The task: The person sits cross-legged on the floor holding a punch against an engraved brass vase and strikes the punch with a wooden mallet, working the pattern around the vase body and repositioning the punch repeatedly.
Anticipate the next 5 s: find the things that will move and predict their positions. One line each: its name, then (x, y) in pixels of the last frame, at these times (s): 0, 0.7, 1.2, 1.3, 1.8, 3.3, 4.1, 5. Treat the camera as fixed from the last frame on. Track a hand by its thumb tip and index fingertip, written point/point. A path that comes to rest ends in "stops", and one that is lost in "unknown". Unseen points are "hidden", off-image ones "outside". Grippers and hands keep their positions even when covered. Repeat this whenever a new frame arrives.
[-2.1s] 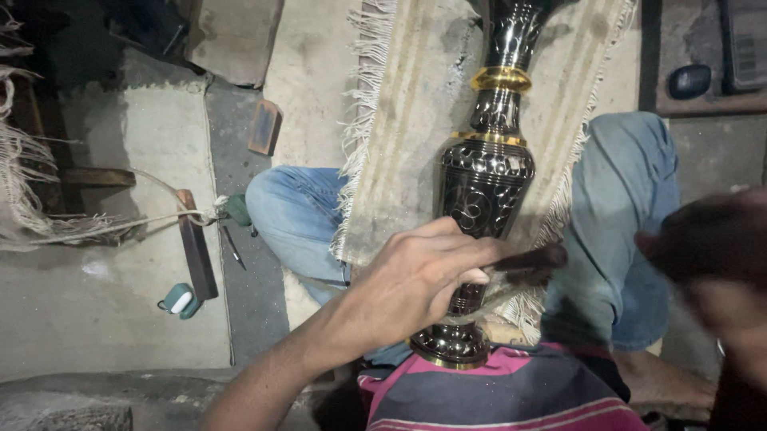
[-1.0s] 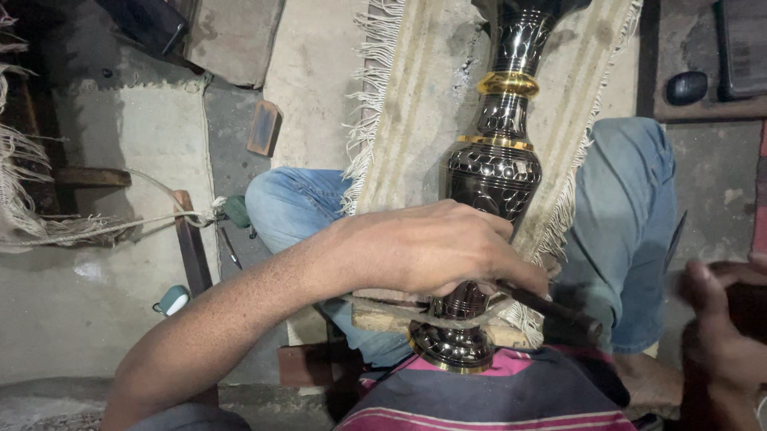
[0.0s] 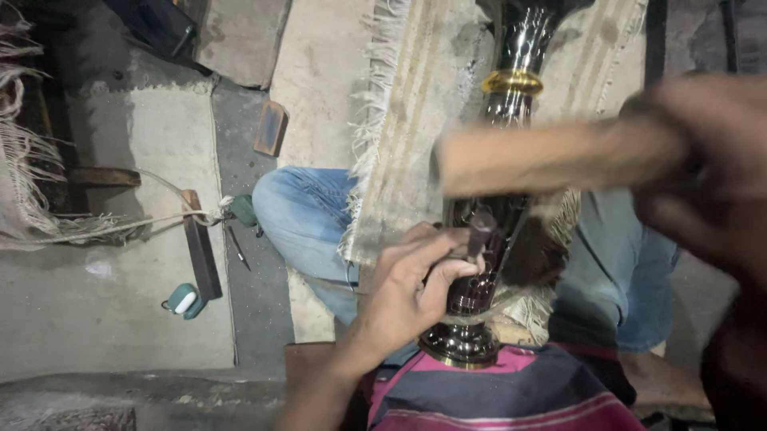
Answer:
dark metal punch: (478, 239) (446, 231) (455, 241) (461, 242) (518, 239) (562, 295) (526, 270) (430, 230)
wooden mallet stick: (569, 158) (684, 121) (489, 170) (492, 174) (710, 157) (730, 308) (727, 252) (490, 166)
left hand: (460, 266)/(467, 244) (469, 249)/(455, 236) (469, 251)/(457, 242) (472, 254)/(462, 242) (473, 263)/(498, 237) (495, 257)/(571, 274) (473, 262)/(526, 248) (462, 246)/(446, 238)
right hand: (636, 212)/(621, 163) (564, 196)/(591, 174) (617, 186)/(578, 143) (622, 184)/(583, 142) (644, 182)/(666, 158) (684, 281)/(707, 283) (656, 266)/(678, 235) (578, 191)/(569, 109)

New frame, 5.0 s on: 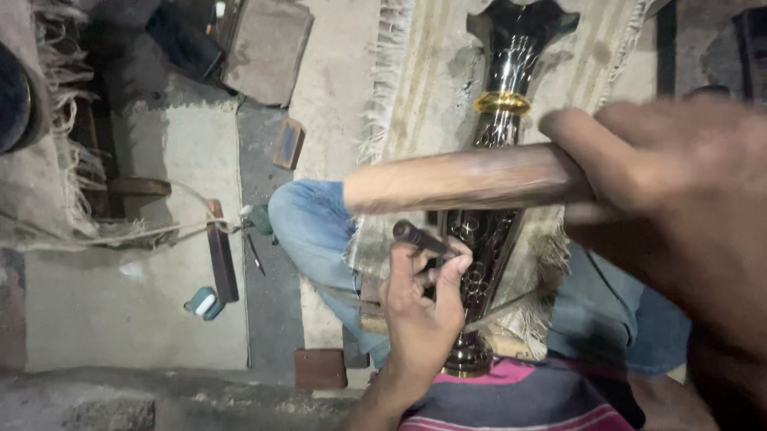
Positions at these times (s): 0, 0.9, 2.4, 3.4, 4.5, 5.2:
dark metal punch: (425, 241) (460, 247) (543, 318) (465, 236) (463, 246) (499, 255)
wooden mallet stick: (473, 180) (524, 176) (724, 326) (642, 149) (531, 191) (613, 206)
left hand: (457, 256)/(440, 248) (468, 256)/(463, 245) (490, 293)/(549, 296) (470, 260)/(467, 241) (478, 265)/(464, 247) (475, 282)/(492, 241)
right hand: (559, 204)/(545, 126) (647, 200)/(611, 147) (658, 297)/(671, 302) (593, 230)/(632, 175) (655, 227)/(616, 133) (646, 218)/(642, 180)

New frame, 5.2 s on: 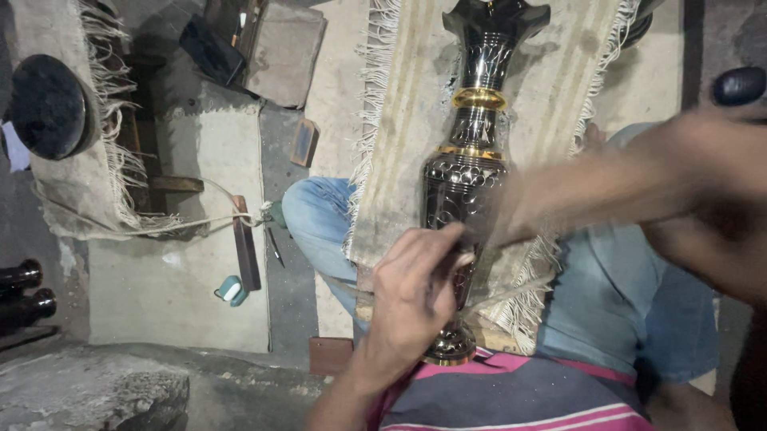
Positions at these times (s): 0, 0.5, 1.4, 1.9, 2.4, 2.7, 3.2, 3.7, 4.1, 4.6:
dark metal punch: (467, 239) (524, 254) (512, 315) (497, 241) (512, 250) (514, 257) (447, 251) (509, 249) (526, 274) (486, 237)
wooden mallet stick: (593, 192) (662, 241) (616, 341) (667, 221) (696, 236) (676, 242) (557, 213) (616, 209) (677, 273) (672, 283)
left hand: (446, 267)/(458, 226) (455, 269)/(508, 239) (470, 268)/(524, 280) (472, 262)/(484, 229) (470, 269)/(500, 236) (460, 272)/(498, 240) (453, 269)/(453, 248) (478, 273)/(495, 240) (468, 283)/(517, 258) (460, 260)/(482, 235)
right hand: (629, 204)/(622, 163) (622, 253)/(653, 230) (625, 274)/(647, 277) (606, 257)/(634, 244) (642, 252)/(667, 235) (622, 246)/(642, 236) (642, 241)/(619, 189) (636, 253)/(640, 209) (620, 259)/(662, 249) (618, 287)/(641, 278)

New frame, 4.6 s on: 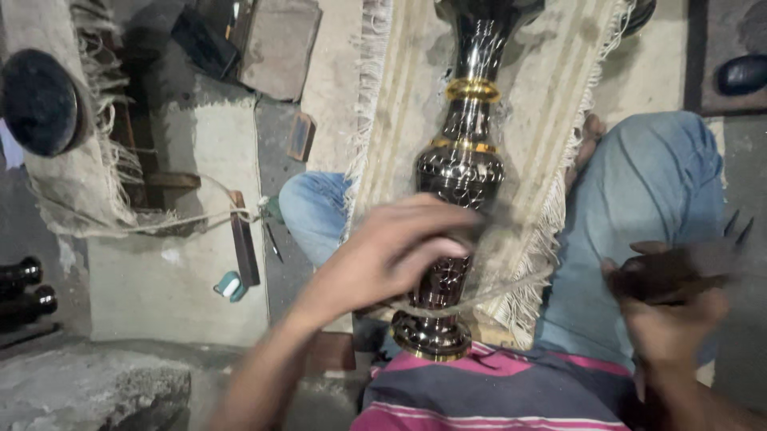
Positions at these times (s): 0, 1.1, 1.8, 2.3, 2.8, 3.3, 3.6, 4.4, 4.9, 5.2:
dark metal punch: (477, 227) (455, 250) (509, 276) (481, 259) (480, 264) (478, 263) (405, 220) (371, 59) stops
wooden mallet stick: (671, 273) (660, 191) (702, 257) (624, 229) (598, 224) (658, 225) (619, 212) (546, 143) (536, 145) (663, 157)
engraved black and gold brass vase: (459, 178) (459, 178) (459, 178) (459, 178) (459, 178) (459, 178) (459, 178) (460, 184) (453, 183) (441, 176)
left hand: (450, 252)/(472, 225) (443, 278)/(442, 247) (445, 289)/(487, 257) (457, 280)/(469, 250) (453, 279)/(463, 248) (446, 282)/(467, 248) (415, 245)/(414, 217) (399, 81)/(385, 62) (396, 69)/(380, 49) (396, 237)/(376, 187)
right hand: (616, 277)/(640, 268) (628, 243)/(627, 197) (621, 261)/(645, 238) (636, 276)/(668, 219) (640, 267)/(669, 209) (638, 258)/(663, 192) (615, 262)/(640, 188) (501, 197)/(523, 129) (495, 204)/(520, 114) (589, 185)/(618, 142)

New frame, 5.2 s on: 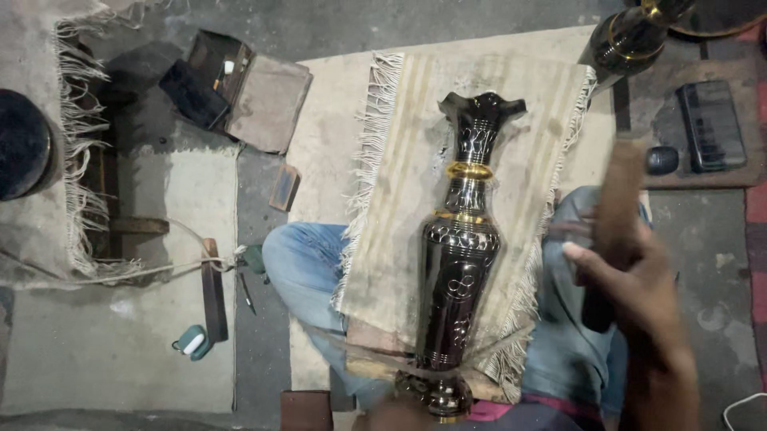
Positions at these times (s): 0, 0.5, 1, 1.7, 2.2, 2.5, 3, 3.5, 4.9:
dark metal punch: (387, 143) (393, 146) (398, 149) (426, 222) (433, 240) (429, 245) (441, 262) (464, 248) (540, 313)
wooden mallet stick: (614, 233) (602, 256) (517, 221) (631, 258) (650, 187) (532, 162) (414, 216) (548, 187) (637, 333)
engraved black and gold brass vase: (459, 251) (459, 251) (461, 263) (476, 270) stops
left hand: (433, 308)/(412, 265) (449, 317)/(434, 283) (420, 177)/(408, 157) (445, 255)/(435, 230) (456, 260)/(439, 241) (457, 262)/(434, 243) (452, 264)/(441, 252) (466, 267)/(461, 237) (493, 288)/(537, 291)
right hand: (561, 253)/(578, 219) (558, 276)/(573, 243) (480, 273)/(508, 215) (540, 258)/(574, 221) (578, 243)/(600, 217) (607, 219)/(620, 127) (582, 217)/(511, 127) (634, 210)/(622, 163) (630, 304)/(660, 299)

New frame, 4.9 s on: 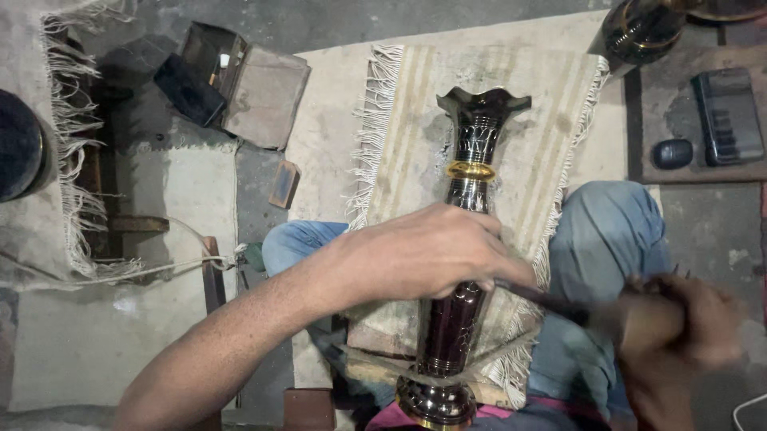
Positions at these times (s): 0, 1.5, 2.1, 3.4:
dark metal punch: (542, 299) (431, 243) (422, 272) hidden
wooden mallet stick: (641, 321) (466, 184) (369, 246) (511, 180)
left hand: (492, 274)/(538, 277) (440, 262)/(441, 250) (435, 274)/(423, 261) (452, 267)/(446, 251)
right hand: (634, 291)/(666, 285) (545, 201)/(524, 130) (497, 220)/(478, 145) (621, 196)/(577, 138)

